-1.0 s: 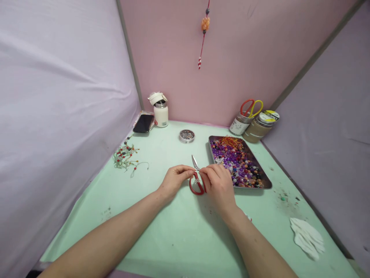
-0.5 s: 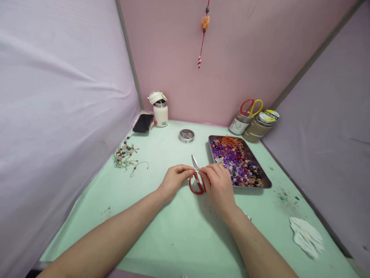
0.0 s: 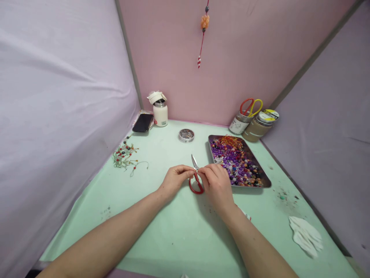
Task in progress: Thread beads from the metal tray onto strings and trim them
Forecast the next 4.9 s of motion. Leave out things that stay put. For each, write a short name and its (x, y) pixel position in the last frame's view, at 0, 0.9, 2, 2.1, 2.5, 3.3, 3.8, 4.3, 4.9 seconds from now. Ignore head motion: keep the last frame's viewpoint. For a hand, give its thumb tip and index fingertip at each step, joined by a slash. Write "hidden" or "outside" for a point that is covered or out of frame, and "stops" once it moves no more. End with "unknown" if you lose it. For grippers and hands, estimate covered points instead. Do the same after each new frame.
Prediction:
thin string with clear beads: (195, 172) (194, 171) (193, 171) (191, 172) (187, 172) (194, 174) (197, 176) (190, 179) (191, 177)
left hand: (195, 172)/(196, 172) (193, 168)/(198, 172) (191, 166)/(191, 170) (190, 165)/(190, 168) (181, 159)/(180, 163) (195, 172)/(192, 168) (199, 177)/(199, 177) (195, 170)/(196, 171) (196, 171)/(197, 172)

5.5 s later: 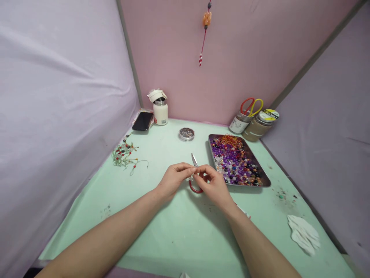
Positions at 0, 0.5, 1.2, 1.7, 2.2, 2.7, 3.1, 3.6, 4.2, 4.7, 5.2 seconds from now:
thin string with clear beads: (191, 177) (188, 176) (186, 177) (187, 183) (191, 185) (192, 186) (191, 182) (193, 180) (193, 180) (192, 180) (191, 182)
small clear bead: hidden hidden hidden hidden hidden hidden hidden hidden hidden (207, 155) (195, 165)
left hand: (196, 170)/(197, 172) (193, 165)/(192, 167) (181, 157)/(181, 156) (197, 170)/(196, 171) (200, 174)/(199, 176) (199, 172)/(198, 174) (198, 169)/(197, 172) stops
right hand: (196, 174)/(194, 174) (192, 180)/(191, 182) (189, 179)/(193, 177) (197, 171)/(195, 169) (200, 170)/(199, 171) (201, 168)/(201, 171) (226, 160)/(224, 163) (225, 157)/(222, 160) (222, 158)/(221, 161) (210, 156)/(208, 156) (197, 162)/(197, 160)

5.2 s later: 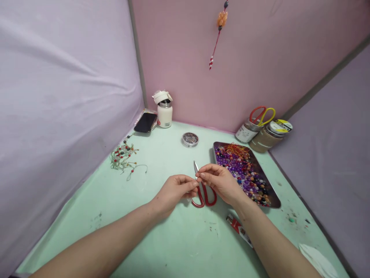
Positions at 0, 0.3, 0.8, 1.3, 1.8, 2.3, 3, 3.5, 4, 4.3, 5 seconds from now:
thin string with clear beads: (191, 197) (189, 197) (190, 197) (189, 197) (189, 197) (191, 189) (188, 189) (190, 188) (187, 187) stops
small clear bead: hidden hidden hidden hidden hidden hidden hidden hidden (220, 164) (201, 171) (199, 173)
left hand: (199, 182)/(198, 186) (199, 182)/(197, 187) (198, 182)/(195, 186) (198, 182)/(195, 186) (198, 182)/(195, 187) (198, 181)/(197, 184) (195, 176)/(194, 179) (197, 175)/(194, 178) (194, 174)/(192, 176) stops
right hand: (201, 174)/(200, 172) (199, 175)/(200, 173) (199, 175)/(200, 173) (199, 176)/(200, 173) (198, 177)/(199, 174) (199, 178)/(197, 173) (231, 162)/(229, 162) (227, 168)/(226, 172) (222, 165)/(219, 165) (205, 171)/(203, 168) (201, 173)/(202, 169)

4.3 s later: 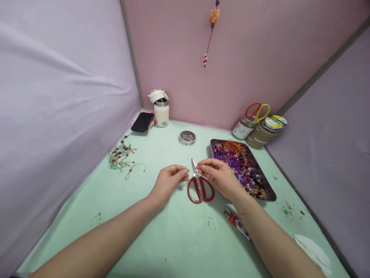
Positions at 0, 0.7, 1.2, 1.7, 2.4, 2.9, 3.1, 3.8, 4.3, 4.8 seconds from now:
small clear bead: (197, 168) (196, 169) (196, 170) (195, 171) (196, 170) (195, 170) (195, 170) (193, 174) hidden hidden
left hand: (190, 170)/(189, 173) (189, 171)/(189, 172) (190, 171)/(189, 173) (190, 172)/(190, 174) (189, 171)/(188, 173) (189, 171)/(188, 173) (189, 172)/(189, 173) (191, 173)/(190, 175) (191, 173)/(190, 175) (192, 177)/(193, 180)
right hand: (201, 167)/(200, 164) (198, 170)/(199, 166) (197, 170)/(199, 167) (196, 171)/(198, 168) (197, 170)/(198, 168) (196, 171)/(198, 168) (196, 171)/(198, 168) (193, 174)/(195, 171) (193, 173)/(192, 171) (192, 173)/(192, 175)

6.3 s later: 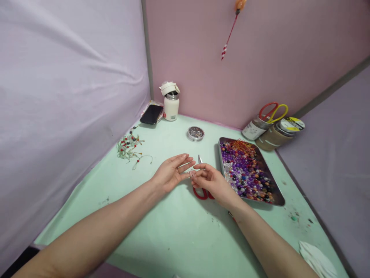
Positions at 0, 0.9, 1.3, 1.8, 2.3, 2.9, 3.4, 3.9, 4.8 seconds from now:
thin string with clear beads: (192, 175) (194, 179) (194, 187) (194, 186) (198, 187) (198, 190) (197, 190) (196, 192) (194, 193)
left hand: (186, 157)/(188, 157) (195, 163)/(197, 165) (204, 176)/(205, 179) (203, 171)/(202, 175) (207, 175)/(205, 180) (207, 177)/(207, 181) (207, 177)/(206, 181) stops
right hand: (194, 177)/(195, 169) (195, 174)/(194, 168) (201, 170)/(199, 173) (216, 160)/(213, 162) (236, 162)/(233, 165) (233, 162)/(231, 165) (233, 162)/(232, 164) (211, 168)/(210, 165) (207, 170)/(206, 166)

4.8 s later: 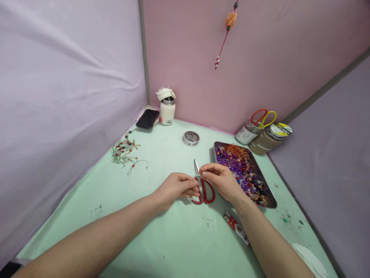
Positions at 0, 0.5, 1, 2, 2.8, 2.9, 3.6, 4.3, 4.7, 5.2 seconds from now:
thin string with clear beads: (190, 198) (189, 197) (189, 198) (189, 194) (193, 176) (193, 176) (191, 180) stops
left hand: (201, 181)/(199, 186) (200, 181)/(198, 185) (200, 181)/(198, 186) (200, 181)/(198, 185) (194, 172)/(195, 174) (192, 170)/(193, 173) (191, 175)/(194, 176) stops
right hand: (202, 174)/(201, 171) (203, 175)/(202, 171) (201, 175)/(201, 171) (198, 179)/(195, 176) (200, 172)/(199, 173) (201, 173)/(199, 174) (204, 175)/(201, 176) stops

